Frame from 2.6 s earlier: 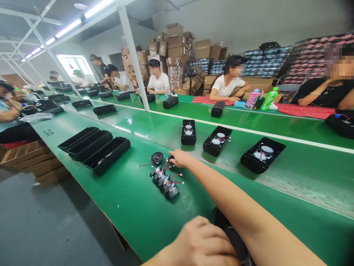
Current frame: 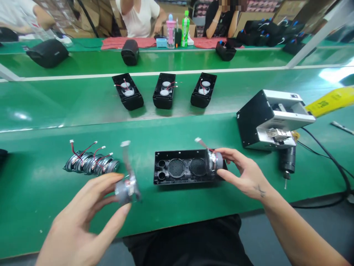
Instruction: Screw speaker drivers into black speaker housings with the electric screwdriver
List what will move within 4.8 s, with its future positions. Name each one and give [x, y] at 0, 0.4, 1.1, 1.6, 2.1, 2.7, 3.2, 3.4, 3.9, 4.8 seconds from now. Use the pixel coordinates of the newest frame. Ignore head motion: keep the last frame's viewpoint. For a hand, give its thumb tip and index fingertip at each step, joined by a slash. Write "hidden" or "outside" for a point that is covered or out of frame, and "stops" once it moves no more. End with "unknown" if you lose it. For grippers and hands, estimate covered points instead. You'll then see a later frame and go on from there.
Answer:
round speaker driver with red wire: [127, 190] [180, 165] [175, 165] [181, 166] [180, 165] [179, 166] [180, 167] [180, 167] [180, 167] [185, 163]
round speaker driver with red wire: [214, 161] [225, 165] [217, 163] [204, 167] [199, 166] [200, 167] [200, 169] [200, 168] [199, 169] [231, 165]
left hand: [135, 199]/[132, 178] [173, 172]/[181, 161] [170, 176]/[168, 160] [177, 173]/[181, 163] [177, 173]/[180, 161] [173, 174]/[177, 166] [175, 175]/[179, 167] [175, 174]/[179, 168] [174, 175]/[179, 167] [186, 178]/[190, 163]
right hand: [217, 168]/[215, 153] [225, 172]/[226, 154] [221, 169]/[222, 155] [209, 172]/[209, 156] [202, 170]/[200, 157] [204, 170]/[201, 159] [204, 170]/[201, 160] [205, 169]/[201, 159] [204, 169]/[200, 159] [298, 144]/[293, 138]

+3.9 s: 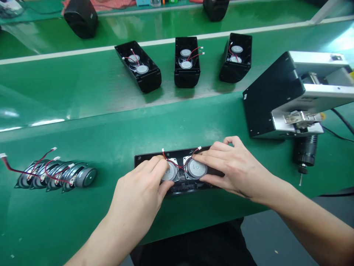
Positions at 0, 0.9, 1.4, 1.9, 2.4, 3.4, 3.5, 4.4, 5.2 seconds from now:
round speaker driver with red wire: [196, 167] [232, 163] stops
black electric screwdriver with yellow bands: [306, 146] [306, 146] [324, 136] outside hidden hidden hidden outside outside
left hand: [164, 180]/[168, 173] [176, 190]/[180, 170] [198, 185]/[202, 163] [181, 179]/[198, 164] [215, 174]/[234, 162] [215, 179]/[232, 161] [215, 179]/[231, 161] [220, 176]/[231, 160] [219, 175]/[229, 159]
right hand: [200, 173]/[195, 160] [333, 134]/[324, 124] [326, 127]/[315, 135] unknown

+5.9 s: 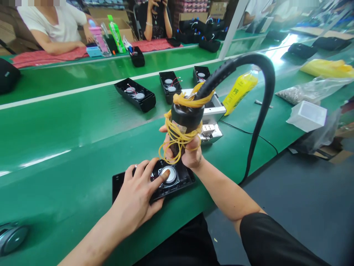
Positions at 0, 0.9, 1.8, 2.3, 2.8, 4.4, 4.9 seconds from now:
black electric screwdriver with yellow bands: [183, 127] [279, 79] [171, 112] [155, 120] [154, 121] [233, 124] [260, 102]
left hand: [160, 192]/[169, 173] [161, 196]/[167, 176] [156, 201]/[166, 178] [157, 201]/[167, 177] [157, 201]/[167, 177] [141, 194]/[145, 177] [142, 193]/[144, 179]
right hand: [194, 140]/[162, 130] [302, 81]/[242, 84] [193, 106]/[147, 91] [160, 128]/[140, 115] [160, 131]/[142, 122] [276, 91]/[251, 75] unknown

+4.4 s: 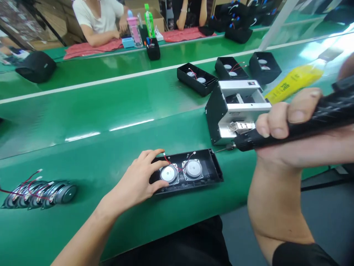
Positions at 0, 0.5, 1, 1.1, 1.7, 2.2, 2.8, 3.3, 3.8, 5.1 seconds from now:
black electric screwdriver with yellow bands: [313, 120] outside outside outside outside outside [192, 105] [185, 111] [175, 118] outside

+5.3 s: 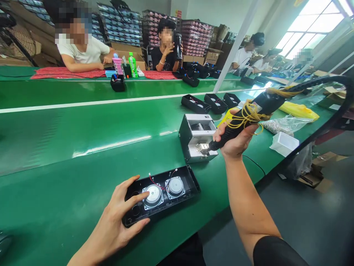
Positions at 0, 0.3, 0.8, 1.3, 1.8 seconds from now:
black electric screwdriver with yellow bands: [247, 117] [249, 124] [171, 131] [133, 145] [134, 144]
left hand: [143, 211]/[148, 195] [142, 215]/[147, 198] [147, 219]/[150, 200] stops
right hand: [261, 122]/[228, 115] [272, 128]/[229, 119] [191, 122]/[155, 112] [136, 154]/[122, 141] [138, 152]/[123, 142]

